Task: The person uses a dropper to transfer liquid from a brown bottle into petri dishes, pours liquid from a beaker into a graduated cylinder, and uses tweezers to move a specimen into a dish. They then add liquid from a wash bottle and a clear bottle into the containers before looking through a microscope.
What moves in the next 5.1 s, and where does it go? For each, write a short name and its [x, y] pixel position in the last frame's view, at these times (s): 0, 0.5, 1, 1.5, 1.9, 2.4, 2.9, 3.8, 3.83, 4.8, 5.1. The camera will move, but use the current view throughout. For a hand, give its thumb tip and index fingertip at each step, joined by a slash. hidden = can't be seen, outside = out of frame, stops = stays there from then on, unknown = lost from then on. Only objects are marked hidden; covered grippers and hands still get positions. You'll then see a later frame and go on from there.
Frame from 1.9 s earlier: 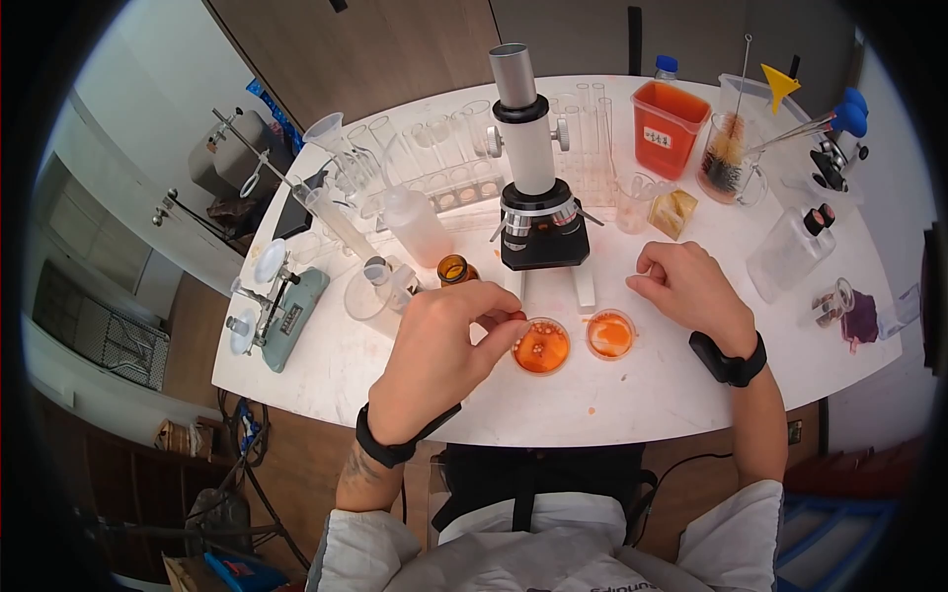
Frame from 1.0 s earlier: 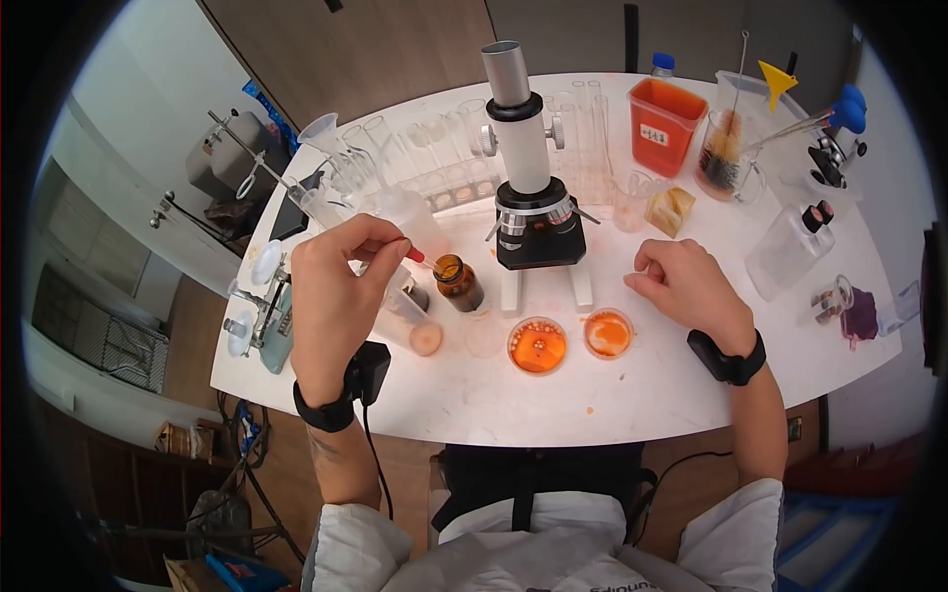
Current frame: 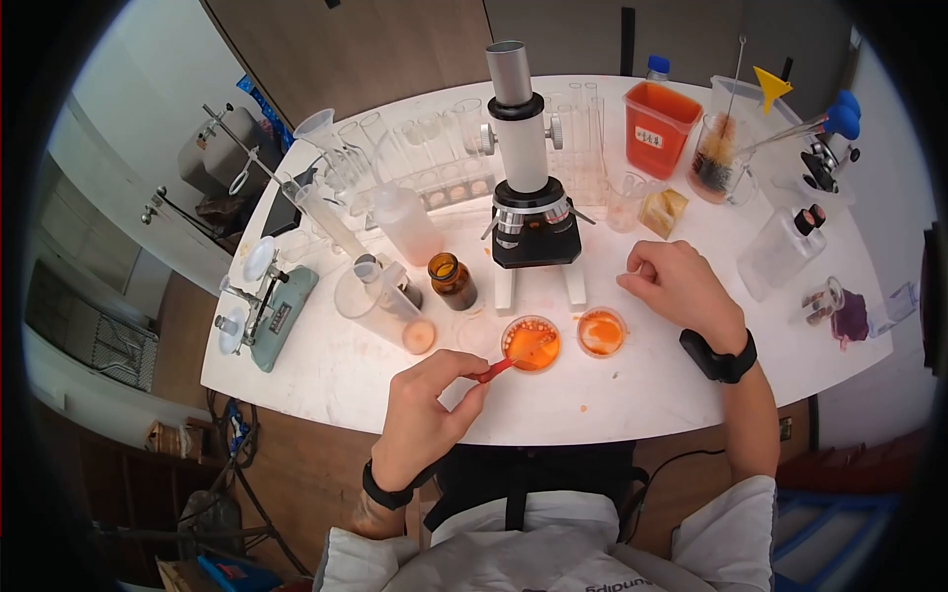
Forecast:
glass dropper with red bulb: [505, 364] [497, 364] [494, 364] [393, 262] [400, 266] [416, 262] [419, 263] stops
left hand: [481, 387]/[484, 370] [471, 390]/[472, 369] [473, 391]/[467, 363] [368, 298]/[365, 282] [374, 276]/[375, 265] [395, 261]/[391, 254] [414, 269]/[405, 265] [481, 353]/[479, 329] [484, 347]/[483, 322] [486, 334]/[483, 319] [484, 333]/[483, 318]
right hand: [625, 283]/[640, 278] [625, 278]/[638, 274] [625, 275]/[639, 274] [632, 270]/[642, 269] [633, 268]/[643, 265] [584, 237]/[596, 227] [570, 224]/[603, 255] [560, 278]/[576, 219] [559, 279]/[576, 220] [550, 272]/[557, 248] [552, 274]/[556, 260]

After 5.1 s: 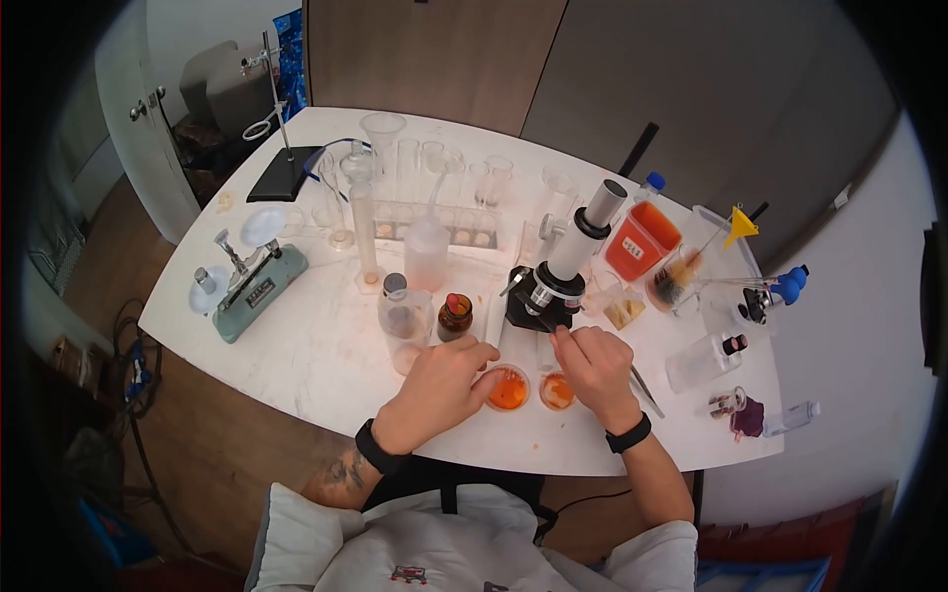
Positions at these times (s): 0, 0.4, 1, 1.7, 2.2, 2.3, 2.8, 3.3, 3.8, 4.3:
left hand: [495, 374]/[495, 361] [480, 364]/[482, 356] [479, 369]/[476, 359] [482, 402]/[477, 381] [474, 401]/[469, 384] [473, 401]/[470, 382] [499, 419]/[487, 372] [497, 411]/[487, 373] [498, 411]/[485, 371] [489, 414]/[475, 367]
right hand: [554, 342]/[562, 334] [543, 406]/[540, 399] [541, 422]/[537, 409] [543, 410]/[536, 396] [575, 380]/[574, 368] [587, 376]/[588, 361] [556, 421]/[573, 372] [553, 415]/[563, 375] [572, 414]/[580, 382] [582, 405]/[585, 387]

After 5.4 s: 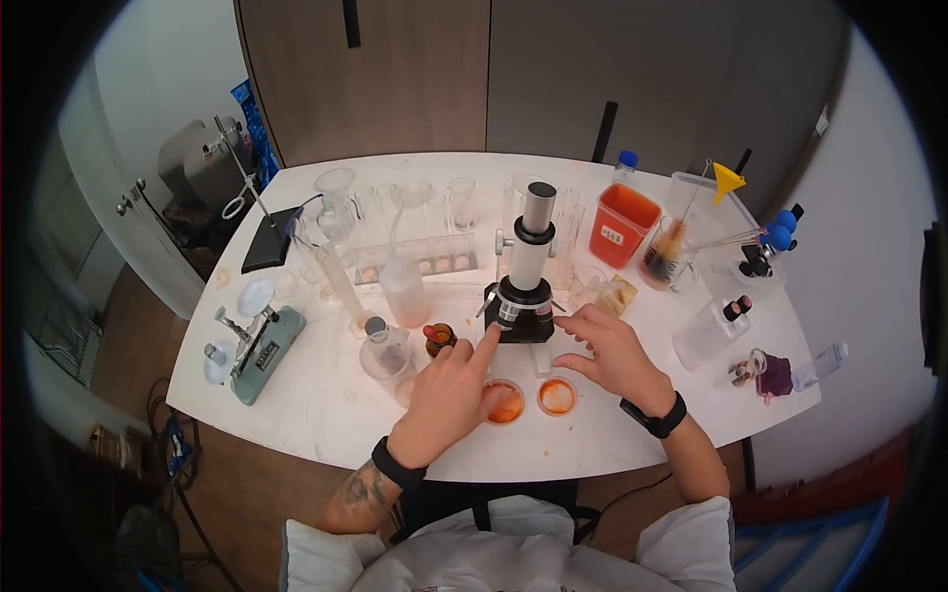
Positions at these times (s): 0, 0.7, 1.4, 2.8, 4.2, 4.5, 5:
left hand: [503, 389]/[491, 330] [503, 384]/[486, 321] [512, 327]/[508, 273] [515, 328]/[511, 274] [497, 330]/[485, 336] [474, 349]/[452, 361] [387, 383]/[349, 352]
right hand: [556, 363]/[556, 321] [555, 362]/[555, 313] [541, 321]/[540, 276] [548, 329]/[538, 275] [566, 309]/[589, 319] [577, 323]/[594, 328] [588, 335]/[595, 324]

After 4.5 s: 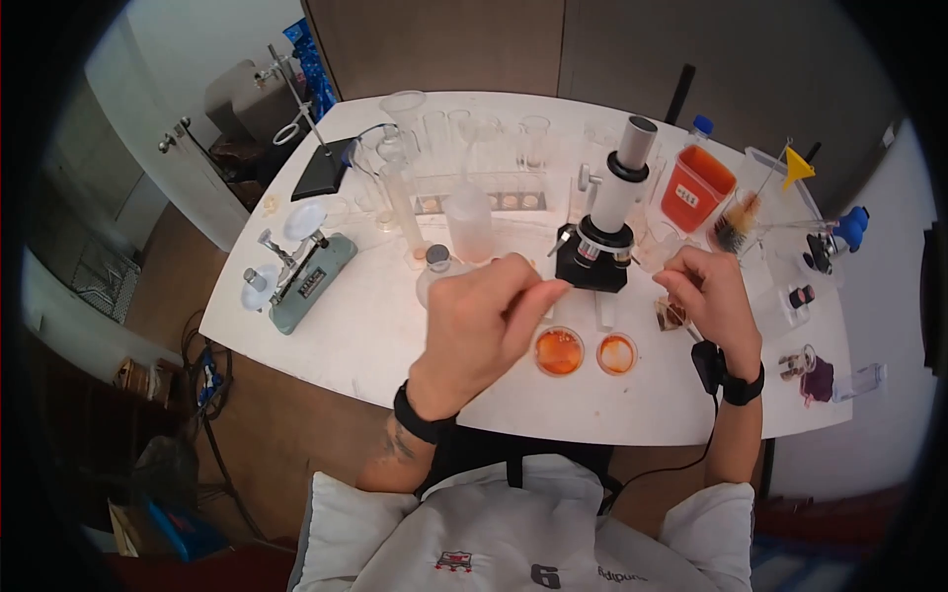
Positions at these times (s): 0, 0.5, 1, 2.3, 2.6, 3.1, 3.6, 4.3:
wide plastic graduated cylinder: [431, 292] [431, 292] [442, 305] [388, 272] stops
narrow plastic graduated cylinder: [403, 207] [403, 207] [403, 207] [403, 207] [403, 207] [424, 215] [393, 183] [448, 292]
left hand: [555, 284]/[529, 296] [446, 316]/[406, 279] [453, 323]/[421, 286] [377, 193]/[352, 172] [404, 193]/[395, 161] [412, 194]/[406, 169] [357, 154]/[341, 119] [441, 276]/[431, 241]
right hand: [657, 276]/[671, 285] [664, 292]/[672, 281] [691, 292]/[677, 290] [666, 307]/[671, 314] [669, 316]/[670, 301] [664, 322]/[668, 311] stops

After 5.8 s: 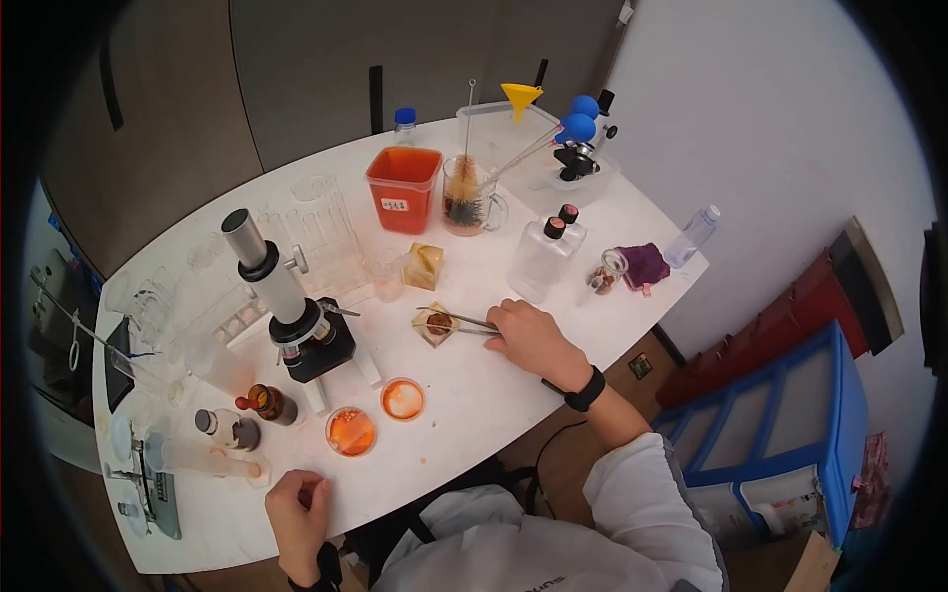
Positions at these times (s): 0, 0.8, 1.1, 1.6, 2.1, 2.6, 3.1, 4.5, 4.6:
metal tweezers: [465, 321] [544, 296] [629, 251] [642, 260] [638, 271] [635, 267] [626, 260] [656, 249] [653, 247]
right hand: [491, 346]/[497, 327] [547, 316]/[564, 311] [606, 279]/[617, 277] [655, 281]/[657, 279] [659, 286]/[661, 284] [653, 278]/[656, 275] [643, 253]/[645, 260] [679, 260]/[682, 259] [680, 263]/[683, 261]

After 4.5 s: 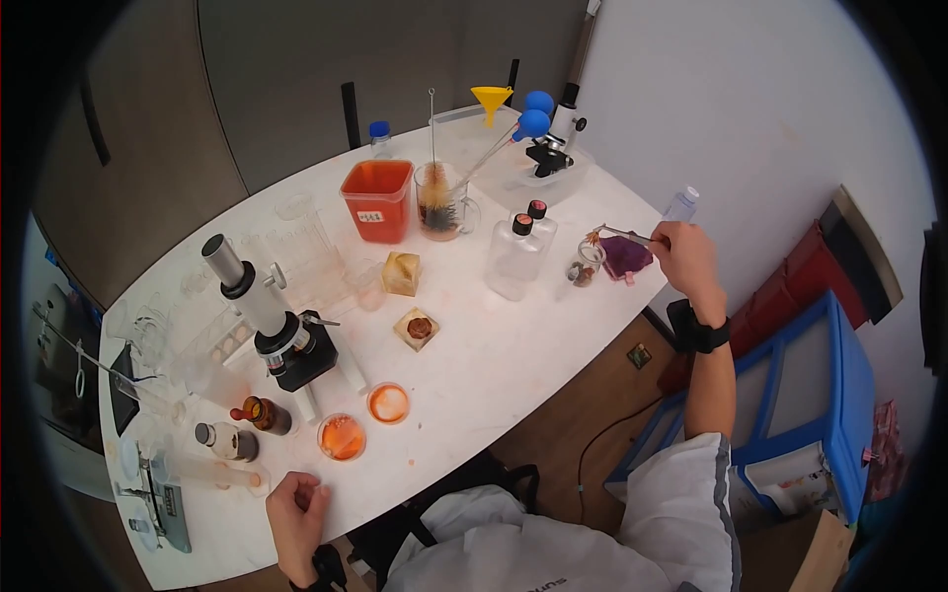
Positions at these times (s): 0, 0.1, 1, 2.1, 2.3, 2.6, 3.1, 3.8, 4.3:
metal tweezers: [630, 235] [626, 234] [420, 369] [412, 342] [410, 331] [428, 319] [437, 320] [460, 320] [460, 320]
brown star-shaped specimen: [592, 237] [582, 234] [391, 395] stops
left hand: [322, 491]/[314, 488] [323, 491]/[314, 487] [324, 491]/[313, 484] [326, 490]/[315, 484] [326, 491]/[315, 484] [325, 491]/[315, 484] [325, 489]/[315, 483] [300, 484]/[290, 470] [262, 430]/[266, 446]
right hand: [654, 245]/[657, 243] [654, 247]/[657, 245] [455, 363]/[458, 358] [448, 344]/[445, 332] [445, 338]/[442, 327] [462, 331]/[460, 321] [460, 335]/[460, 314] [429, 360]/[439, 351] [412, 363]/[428, 352]

